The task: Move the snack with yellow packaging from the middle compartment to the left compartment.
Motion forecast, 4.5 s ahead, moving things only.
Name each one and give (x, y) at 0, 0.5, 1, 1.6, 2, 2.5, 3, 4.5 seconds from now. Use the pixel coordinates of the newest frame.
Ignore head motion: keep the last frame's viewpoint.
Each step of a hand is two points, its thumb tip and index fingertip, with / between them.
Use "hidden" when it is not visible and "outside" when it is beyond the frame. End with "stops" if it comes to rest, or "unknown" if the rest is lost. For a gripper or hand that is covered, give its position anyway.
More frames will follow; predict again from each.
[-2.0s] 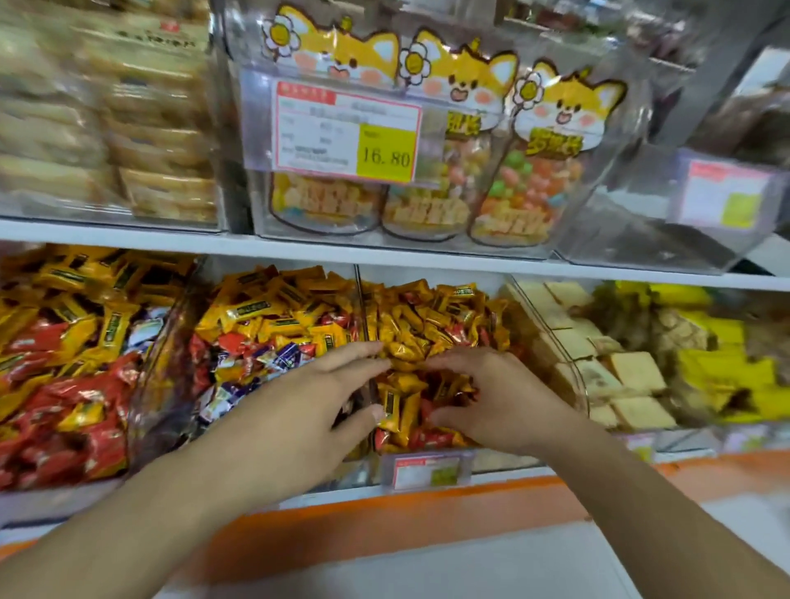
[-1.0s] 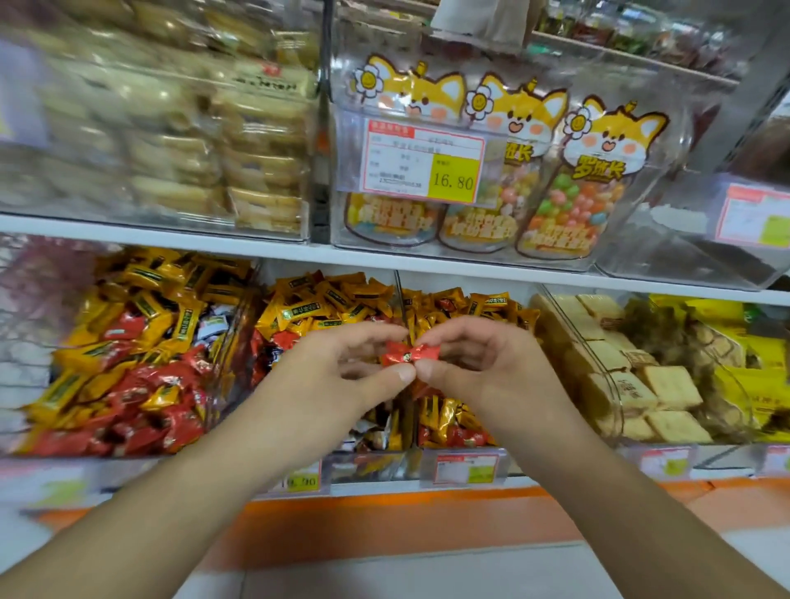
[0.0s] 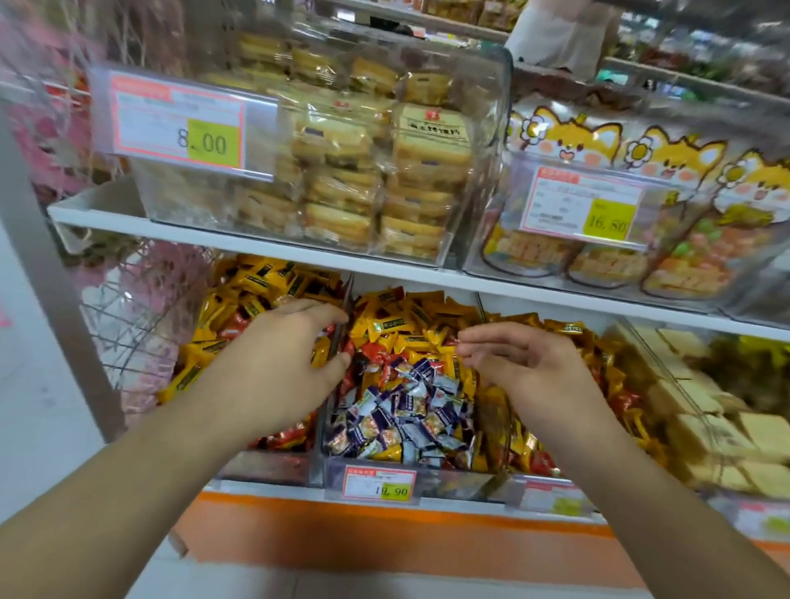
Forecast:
red wrapped candy: (575, 466) (575, 466) (575, 466) (575, 466) (568, 463) (580, 412) (551, 410) (516, 396)
left hand: (354, 352)/(352, 308) (527, 439)/(545, 374) (518, 442)/(542, 385) (513, 446)/(538, 385) (514, 445)/(541, 384) (543, 430)/(557, 383) (509, 408)/(517, 389) (481, 393)/(482, 373)
right hand: (474, 351)/(462, 339) (538, 409)/(529, 387) (596, 378)/(593, 354) (549, 456)/(538, 447) (546, 456)/(547, 457) (540, 412)/(545, 416) (531, 433)/(546, 445) (535, 379)/(532, 383)

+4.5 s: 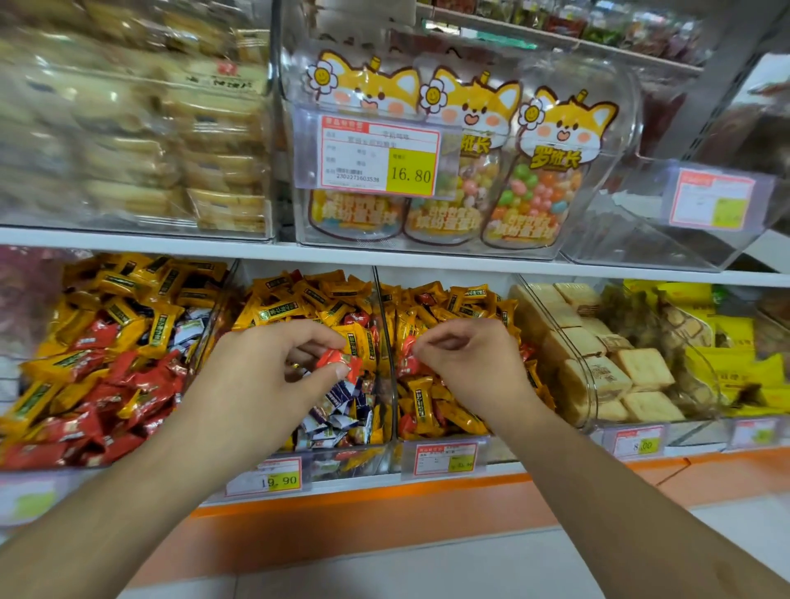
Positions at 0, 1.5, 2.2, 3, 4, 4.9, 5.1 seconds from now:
left hand: (347, 367)/(349, 347) (381, 402)/(409, 349) (398, 382)/(401, 359) (372, 397)/(395, 341) (405, 425)/(419, 363) (146, 341)/(137, 279) (222, 350)/(228, 289)
right hand: (421, 346)/(417, 350) (426, 409)/(405, 404) (403, 365)/(396, 367) (444, 395)/(429, 391) (439, 413)/(442, 407) (367, 353)/(353, 351) (426, 334)/(414, 327)

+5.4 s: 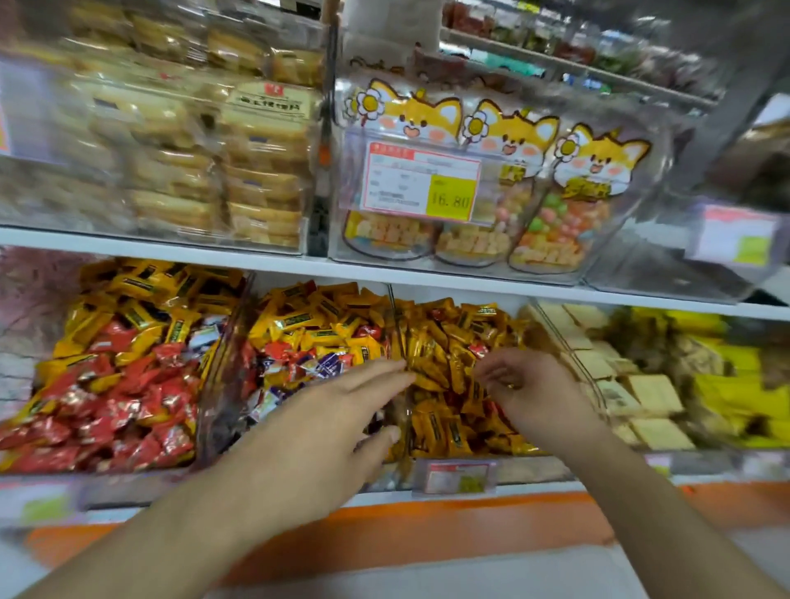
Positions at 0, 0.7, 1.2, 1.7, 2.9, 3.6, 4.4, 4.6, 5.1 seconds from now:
red wrapped candy: hidden (457, 395) (457, 400) (475, 380) hidden hidden hidden hidden hidden
red wrapped candy: hidden hidden hidden hidden hidden (470, 392) (407, 382) (316, 370) hidden
left hand: (405, 417)/(425, 349) (430, 445)/(448, 377) (430, 442)/(445, 378) (429, 425)/(441, 380) (428, 431)/(442, 354) (431, 442)/(447, 373) (412, 396)/(414, 352) (328, 373)/(322, 364) (311, 377)/(320, 326)
right hand: (491, 381)/(474, 379) (462, 398)/(452, 378) (464, 397)/(460, 400) (479, 371)/(485, 374) (483, 396)/(457, 389) (458, 405)/(453, 383) (422, 389)/(425, 370) (384, 379)/(385, 368) (461, 364)/(452, 352)

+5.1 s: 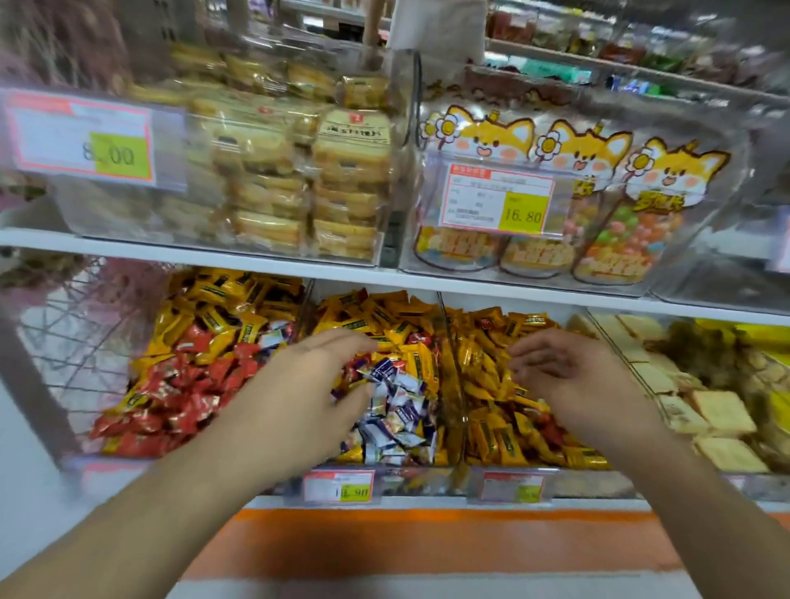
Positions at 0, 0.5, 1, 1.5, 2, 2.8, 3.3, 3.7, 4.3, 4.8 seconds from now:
red wrapped candy: hidden (556, 414) (529, 388) (315, 355) hidden hidden hidden hidden hidden hidden
red wrapped candy: hidden hidden hidden hidden hidden (552, 431) (492, 393) (334, 363) hidden hidden
left hand: (376, 380)/(383, 333) (484, 439)/(496, 377) (479, 433)/(490, 377) (329, 357)/(319, 353) (423, 399)/(435, 346) (482, 442)/(496, 378) (485, 412)/(477, 345) (352, 376)/(349, 354) (219, 314)/(232, 291) (435, 404)/(450, 341)
right hand: (516, 373)/(508, 361) (542, 428)/(528, 407) (538, 389)/(549, 386) (426, 378)/(422, 388) (561, 382)/(547, 375) (550, 427)/(547, 423) (509, 398)/(511, 387) (396, 388)/(396, 371) (299, 354)/(286, 327) (534, 379)/(524, 358)

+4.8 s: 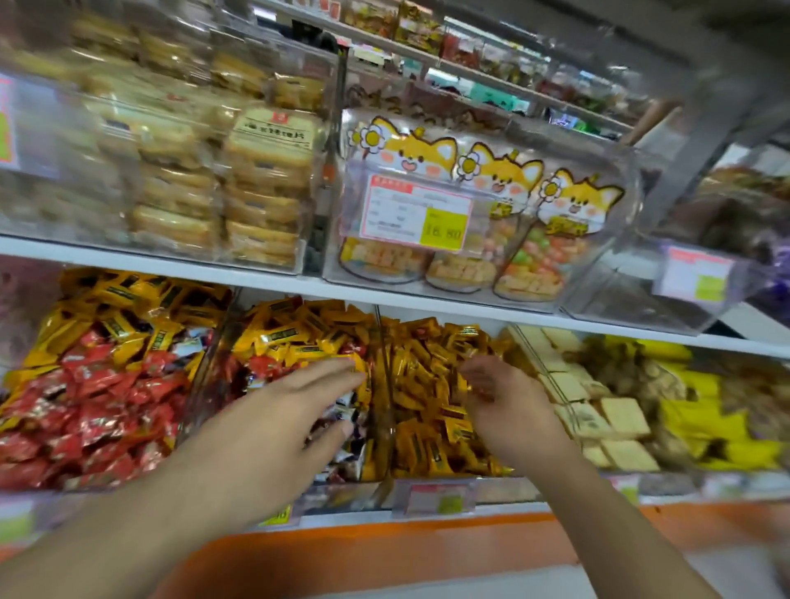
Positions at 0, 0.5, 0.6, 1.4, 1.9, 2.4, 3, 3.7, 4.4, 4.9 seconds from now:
red wrapped candy: hidden hidden hidden (467, 403) (468, 379) (292, 395) hidden hidden hidden hidden
left hand: (359, 419)/(377, 353) (419, 437)/(430, 371) (420, 439)/(433, 373) (411, 435)/(420, 374) (412, 425)/(421, 373) (290, 403)/(288, 383) (132, 321)/(141, 292) (414, 425)/(423, 357) (409, 431)/(417, 369) (410, 426)/(416, 366)
right hand: (462, 390)/(454, 369) (438, 439)/(434, 407) (450, 431)/(442, 400) (465, 408)/(467, 404) (476, 380)/(487, 377) (340, 392)/(346, 401) (223, 366)/(222, 344) (452, 415)/(459, 380) (480, 384)/(467, 367) (463, 398)/(457, 389)

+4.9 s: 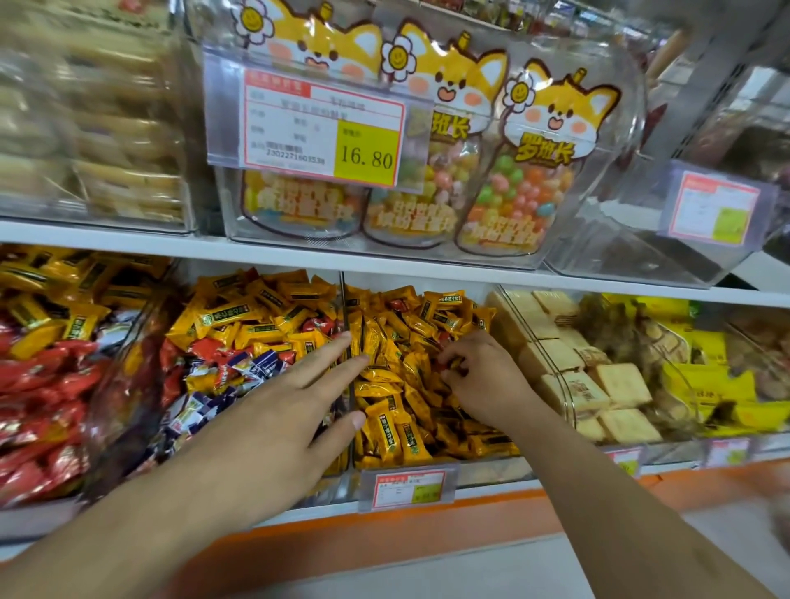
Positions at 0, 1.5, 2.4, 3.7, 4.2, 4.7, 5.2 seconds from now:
red wrapped candy: hidden hidden hidden hidden hidden (476, 352) (425, 334)
left hand: (367, 413)/(376, 341) (294, 399)/(309, 319) (361, 419)/(372, 341) (368, 415)/(377, 332) (375, 422)/(380, 344) (369, 417)/(378, 341) (373, 408)/(375, 336)
right hand: (444, 373)/(438, 364) (451, 335)/(437, 327) (454, 353)/(453, 345) (528, 364)/(503, 346) (478, 363)/(458, 324) (479, 361)/(459, 344) (426, 356)/(421, 322)

